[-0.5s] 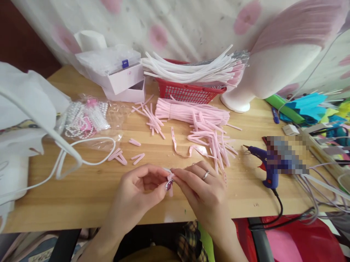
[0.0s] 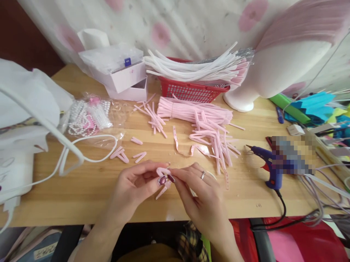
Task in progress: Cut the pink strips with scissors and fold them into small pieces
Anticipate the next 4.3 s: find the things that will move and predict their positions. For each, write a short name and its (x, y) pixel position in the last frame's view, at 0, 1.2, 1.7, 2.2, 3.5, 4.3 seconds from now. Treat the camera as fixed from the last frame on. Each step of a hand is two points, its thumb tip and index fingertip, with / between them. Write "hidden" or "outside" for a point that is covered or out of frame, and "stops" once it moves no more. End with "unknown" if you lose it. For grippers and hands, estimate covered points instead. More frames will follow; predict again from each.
white-handled scissors: hidden (189, 180) (195, 183) (251, 197) (204, 183) (206, 185)
pink pipe cleaner strip: (164, 174) (172, 180) (171, 162) (176, 166) (199, 162) (193, 169)
pink printed ribbon: (162, 191) (162, 191) (162, 191) (208, 175) hidden hidden
left hand: (165, 178)/(165, 166) (158, 178)/(155, 175) (158, 170)/(156, 166) (161, 172)/(158, 166) (189, 167)/(183, 169) (190, 169)/(185, 168)
right hand: (177, 178)/(167, 174) (194, 187)/(187, 187) (210, 194)/(201, 182) (271, 208)/(251, 193) (196, 230)/(184, 167) (192, 197)/(194, 179)

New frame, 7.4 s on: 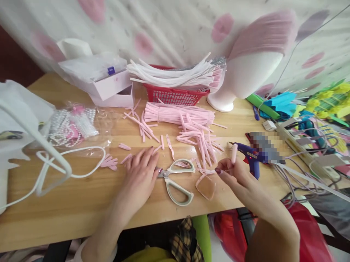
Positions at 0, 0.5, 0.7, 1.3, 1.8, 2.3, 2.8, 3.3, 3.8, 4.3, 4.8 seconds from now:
pink pipe cleaner strip: (234, 154) (221, 157) (214, 158) (171, 192) (196, 161) (247, 150) (202, 147) (186, 150) (182, 156) (172, 160) (147, 184)
pink printed ribbon: (205, 182) (202, 182) (200, 180) (175, 167) (168, 172) (186, 170) (181, 173) (169, 173) (169, 173) (147, 177) (165, 176)
left hand: (154, 165)/(158, 154) (170, 176)/(176, 176) (171, 178)/(177, 180) (166, 173)/(167, 167) (159, 171)/(159, 169) (153, 177)/(152, 167) (170, 181)/(177, 170) (156, 169)/(159, 172) (164, 174)/(165, 177) (148, 156)/(149, 159) (151, 165)/(148, 167)
right hand: (217, 170)/(223, 171) (204, 169)/(212, 176) (203, 170)/(211, 177) (167, 188)/(162, 181) (178, 170)/(182, 176) (221, 157)/(227, 164) (180, 165)/(187, 171) (188, 159)/(182, 172) (168, 163)/(168, 168) (173, 168)/(168, 189) (150, 192)/(155, 214)

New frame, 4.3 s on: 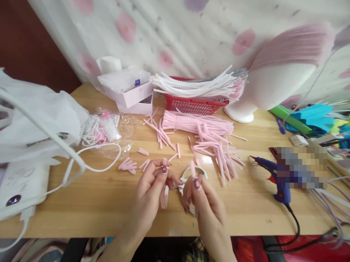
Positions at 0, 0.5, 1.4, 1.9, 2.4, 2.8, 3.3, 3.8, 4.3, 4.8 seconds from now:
pink pipe cleaner strip: (194, 172) (169, 193) (177, 189) (177, 191) (176, 188) (179, 192) (177, 188) (186, 206) (176, 185) (177, 183)
pink printed ribbon: (165, 186) (183, 187) (173, 183) (179, 189) (178, 185) (183, 190) (179, 186) (183, 191) (177, 183) (178, 182)
left hand: (170, 165)/(169, 168) (174, 175)/(168, 176) (178, 185)/(175, 175) (172, 179)/(165, 182) (170, 176)/(162, 179) (171, 179)/(163, 179) (171, 178)/(164, 178) (172, 181)/(166, 177) (172, 175)/(165, 177) (174, 177)/(167, 176)
right hand: (195, 181)/(188, 202) (172, 203)/(176, 228) (181, 197)/(191, 219) (179, 201)/(173, 190) (181, 196)/(175, 197) (178, 200)/(177, 196) (183, 191)/(178, 196) (190, 184)/(182, 196) (181, 194)/(176, 195) (183, 189)/(182, 191)

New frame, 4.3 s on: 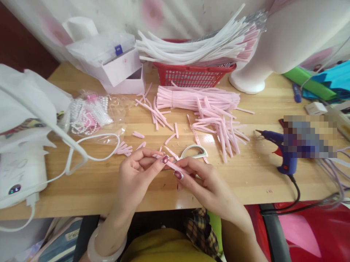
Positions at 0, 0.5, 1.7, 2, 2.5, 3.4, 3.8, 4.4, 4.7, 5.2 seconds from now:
pink pipe cleaner strip: (172, 166) (173, 164) (172, 167) (172, 167) (175, 173) (178, 176) (174, 172) (179, 173) (182, 175) (178, 171)
pink printed ribbon: (174, 164) (174, 162) (173, 165) (173, 164) (173, 167) (176, 172) (175, 169) (176, 169) (180, 172) (176, 169)
left hand: (167, 156)/(161, 158) (169, 157)/(163, 157) (172, 165)/(173, 168) (169, 164)/(170, 166) (168, 165)/(167, 165) (168, 169)/(166, 167) (168, 169)/(166, 168) (175, 169)/(170, 150) (179, 172)/(174, 151) (179, 170)/(178, 156)
right hand: (178, 174)/(173, 175) (180, 169)/(179, 171) (176, 173)/(172, 173) (175, 175)/(171, 173) (174, 179)/(174, 177) (183, 169)/(179, 178) (179, 172)/(180, 179) (181, 180)/(177, 180) (186, 192)/(176, 182) (185, 173)/(185, 181)

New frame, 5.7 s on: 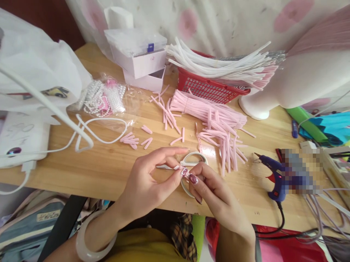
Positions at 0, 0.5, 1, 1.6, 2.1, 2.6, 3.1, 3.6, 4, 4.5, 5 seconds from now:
pink pipe cleaner strip: (185, 172) (184, 171) (182, 169) (182, 170) (182, 170) (182, 170) (192, 167) (191, 165) (215, 161) (194, 170) (190, 170)
pink printed ribbon: (184, 171) (182, 171) (181, 171) (182, 173) (182, 171) (182, 169) (188, 162) (189, 162) (192, 167) (189, 151) (189, 151)
left hand: (180, 169)/(186, 152) (180, 166)/(184, 149) (179, 163)/(177, 150) (177, 164)/(175, 150) (179, 165)/(176, 150) (180, 169)/(178, 156) (183, 173)/(199, 171) (180, 168)/(189, 169) (175, 159)/(178, 159) (198, 161)/(201, 174) (200, 177)/(191, 178)
right hand: (192, 176)/(189, 186) (190, 176)/(182, 184) (188, 173)/(178, 182) (189, 175)/(182, 187) (189, 173)/(185, 185) (187, 170)/(190, 186) (192, 162)/(187, 174) (193, 161)/(184, 158) (219, 162)/(212, 152) (202, 169)/(197, 156) (199, 172)/(190, 162)

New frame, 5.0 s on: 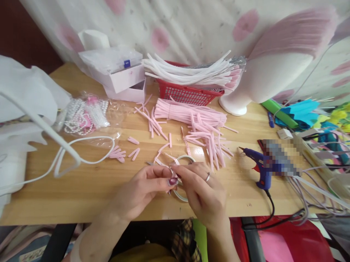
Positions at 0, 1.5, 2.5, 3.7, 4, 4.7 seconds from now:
white-handled scissors: (180, 178) (180, 178) (180, 178) (180, 178) (173, 174) (171, 176)
pink pipe cleaner strip: (173, 175) (174, 167) (161, 164) (168, 173) (146, 159) (145, 170)
left hand: (180, 181)/(174, 184) (182, 176)/(177, 181) (164, 166)/(162, 159) (150, 172)/(156, 172) (137, 164)/(135, 161) (139, 173)/(137, 170)
right hand: (184, 175)/(172, 167) (182, 168)/(174, 159) (174, 173)/(167, 167) (178, 182)/(174, 176) (191, 188)/(184, 177) (183, 180)/(180, 179)

